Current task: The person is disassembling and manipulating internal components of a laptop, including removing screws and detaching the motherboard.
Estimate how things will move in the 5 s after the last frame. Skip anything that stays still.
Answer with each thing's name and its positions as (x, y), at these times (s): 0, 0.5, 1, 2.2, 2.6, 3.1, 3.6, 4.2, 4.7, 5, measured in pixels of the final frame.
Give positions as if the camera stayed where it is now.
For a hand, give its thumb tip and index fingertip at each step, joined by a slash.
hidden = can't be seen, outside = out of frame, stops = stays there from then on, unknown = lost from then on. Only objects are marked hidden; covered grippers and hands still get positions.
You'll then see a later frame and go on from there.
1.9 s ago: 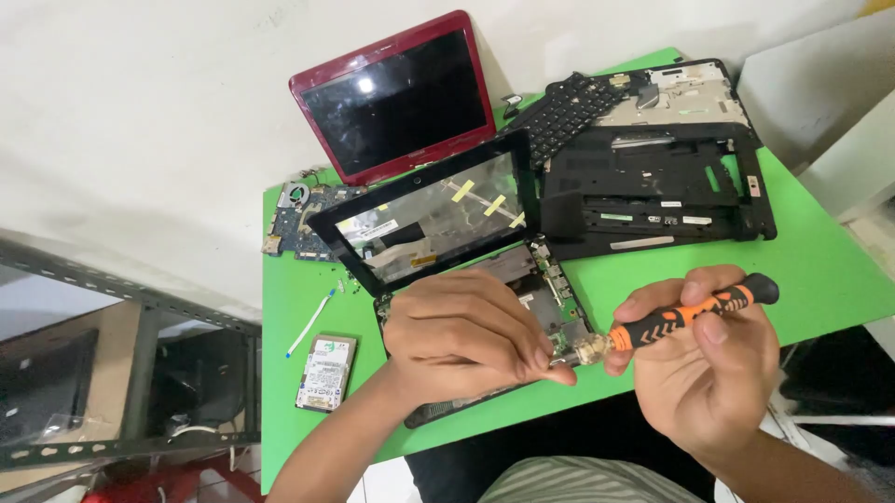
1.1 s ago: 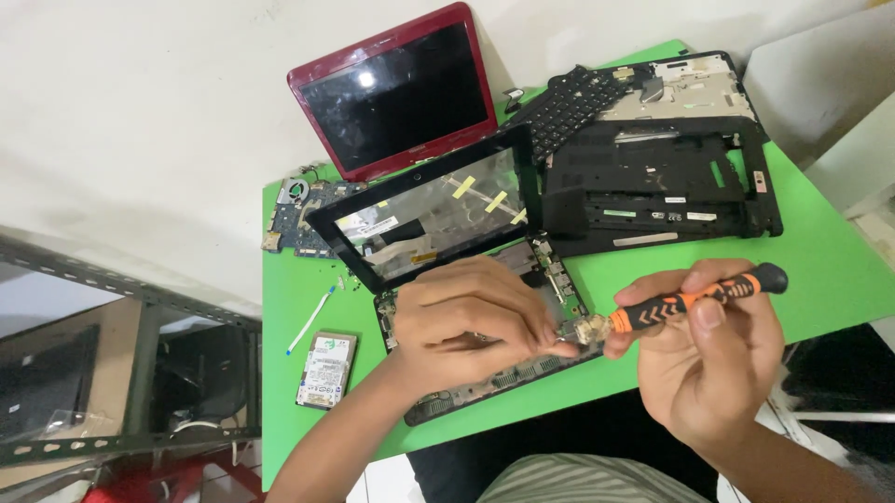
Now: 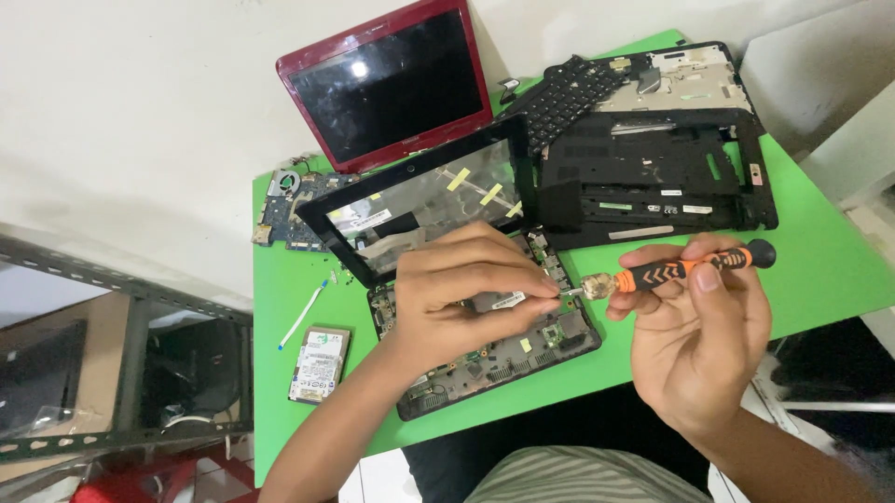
orange and black screwdriver: (670, 272) (672, 271) (662, 257) (675, 266) (665, 253) (617, 292) (616, 311) (597, 317) stops
left hand: (563, 305)/(554, 290) (566, 300)/(555, 289) (563, 295)/(550, 269) (553, 279)/(549, 277) (559, 289)/(549, 271) (525, 303)/(528, 297) (544, 346)/(545, 326) (541, 343)/(542, 333) stops
right hand: (701, 269)/(685, 256) (700, 268)/(682, 258) (695, 250)/(678, 241) (696, 264)/(687, 255) (688, 248)/(674, 236) (617, 297)/(616, 285) (614, 313)/(617, 302) (596, 323)/(597, 309) (593, 325)/(594, 311) (589, 324)/(591, 311)

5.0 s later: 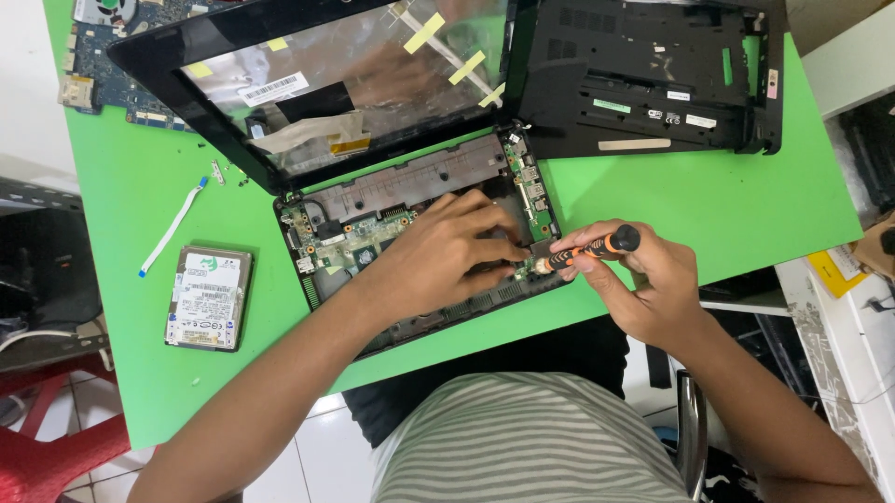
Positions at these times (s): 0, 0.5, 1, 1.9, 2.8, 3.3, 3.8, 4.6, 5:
orange and black screwdriver: (580, 254) (575, 261) (551, 248) (570, 261) (564, 266) (562, 255) (570, 260) (560, 271) (558, 271)
left hand: (512, 272)/(514, 262) (515, 270)/(517, 260) (538, 280)/(538, 247) (541, 285)/(548, 263) (548, 284)/(552, 259) (545, 281)/(550, 253) (549, 284)/(558, 263) (548, 293)/(560, 264) (548, 292)/(557, 263)
right hand: (577, 259)/(582, 244) (551, 269)/(564, 253) (532, 265)/(546, 256) (548, 271)/(553, 247) (558, 272)/(546, 237) (562, 251)/(555, 228) (555, 261)/(557, 235) (554, 269)/(550, 252) (554, 265)/(550, 254)

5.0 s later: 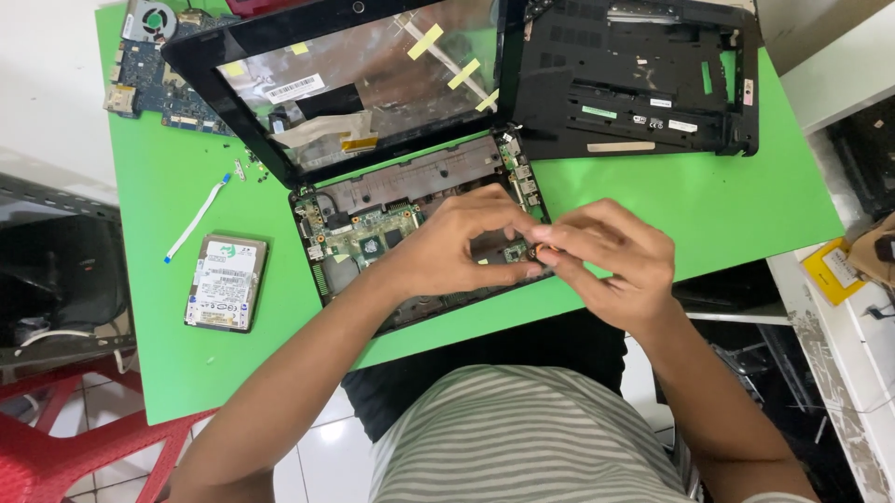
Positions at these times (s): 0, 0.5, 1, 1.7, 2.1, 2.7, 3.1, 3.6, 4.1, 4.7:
left hand: (537, 271)/(544, 244) (535, 268)/(541, 248) (534, 278)/(535, 246) (532, 284)/(530, 259) (531, 262)/(545, 240) (545, 267)/(541, 246) (539, 266)/(533, 242) (536, 260)/(537, 236) (538, 261)/(539, 240) (537, 266)/(539, 244)
right hand: (541, 244)/(536, 232) (547, 248)/(547, 213) (540, 240)/(548, 225) (538, 244)/(547, 229) (545, 238)/(564, 217) (544, 236)/(543, 217) (527, 244)/(527, 216) (556, 231)/(542, 217) (548, 235)/(547, 214) (546, 240)/(542, 214)

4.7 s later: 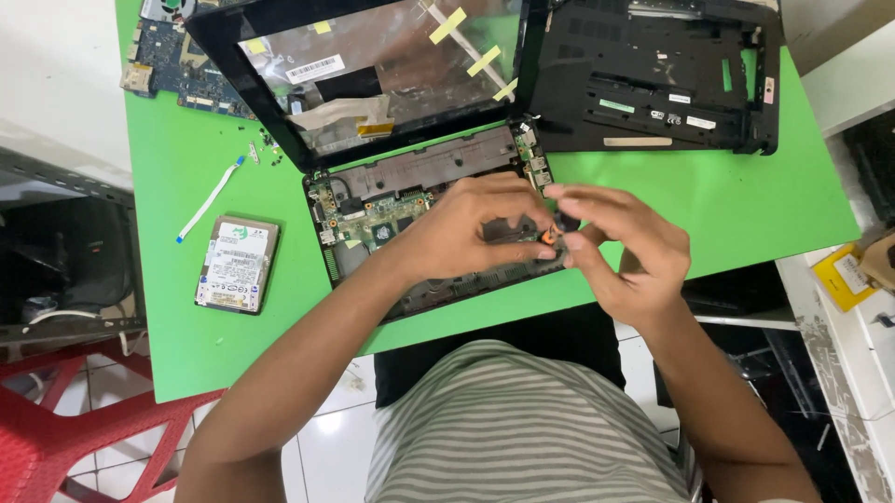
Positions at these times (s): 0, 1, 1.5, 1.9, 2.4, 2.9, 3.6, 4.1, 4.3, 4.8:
orange and black screwdriver: (558, 228) (573, 225) (620, 211) (639, 207) (614, 200) (604, 195) (658, 126) (605, 190) (633, 186) (635, 181)
left hand: (552, 255)/(556, 233) (548, 245)/(562, 232) (517, 263)/(528, 251) (516, 243)/(525, 248) (535, 235)/(531, 231) (522, 234)/(514, 225) (430, 121)/(416, 137) (416, 128)/(435, 123) (415, 131)/(426, 125) (425, 216)/(423, 194)
right hand: (563, 228)/(561, 202) (571, 220)/(584, 206) (653, 192)/(687, 180) (675, 174)/(714, 173) (674, 175)/(686, 163) (662, 164)/(666, 165) (671, 166)/(676, 127) (645, 185)/(640, 159) (660, 154)/(641, 154) (649, 140)/(629, 147)

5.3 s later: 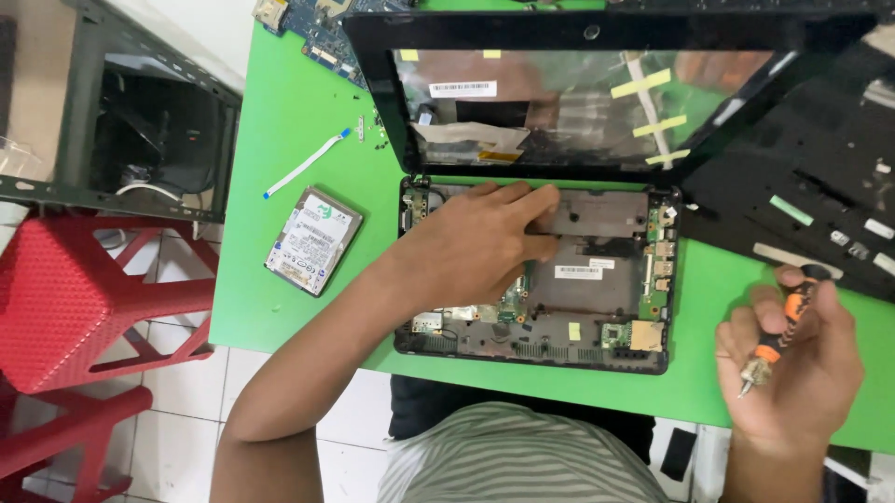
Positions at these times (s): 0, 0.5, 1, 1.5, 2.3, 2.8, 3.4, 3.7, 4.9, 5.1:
orange and black screwdriver: (782, 327) (781, 328) (767, 330) (754, 329) (800, 253) (277, 85) (313, 98) (309, 103) (292, 91) (259, 78)
left hand: (522, 256)/(544, 254) (517, 338)/(550, 242) (521, 343)/(566, 240) (547, 329)/(566, 241) (590, 266)/(596, 259) (572, 272)/(581, 262) (567, 261)/(573, 264) (566, 258)/(584, 255) (566, 258)/(578, 256) (574, 252)/(573, 248)
right hand: (824, 289)/(786, 286) (828, 292)/(791, 287) (820, 295)/(782, 289) (811, 296)/(777, 289) (883, 322)/(827, 294) (272, 72)/(244, 42) (303, 75)/(297, 50) (293, 82)/(279, 55) (277, 66)/(268, 50) (255, 62)/(229, 23)

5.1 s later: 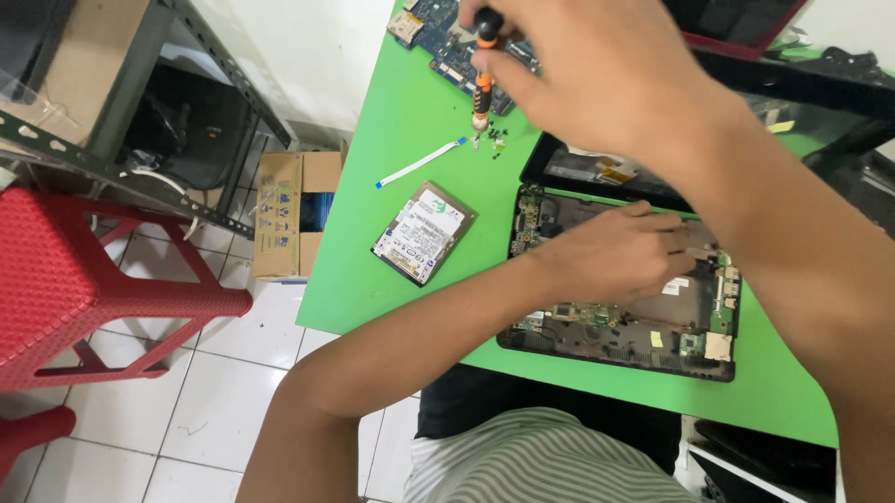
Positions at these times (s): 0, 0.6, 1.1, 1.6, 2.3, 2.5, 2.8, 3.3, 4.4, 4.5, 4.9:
orange and black screwdriver: (484, 75) outside (882, 261) (862, 265) (840, 276) (837, 276) (833, 277) (839, 282) (836, 295) (830, 290) (816, 271)
left hand: (673, 267)/(670, 265) (724, 219)/(732, 219) (723, 253)/(728, 238) (722, 251)/(734, 239) (726, 265)/(756, 247) (727, 271)/(754, 259) (734, 254)/(750, 258) (718, 265)/(726, 259) (728, 252)/(728, 253) (722, 252)/(729, 250) (720, 253)/(726, 249)
right hand: (486, 61)/(481, 26) outside outside outside outside outside outside outside outside outside (881, 282)/(880, 275)

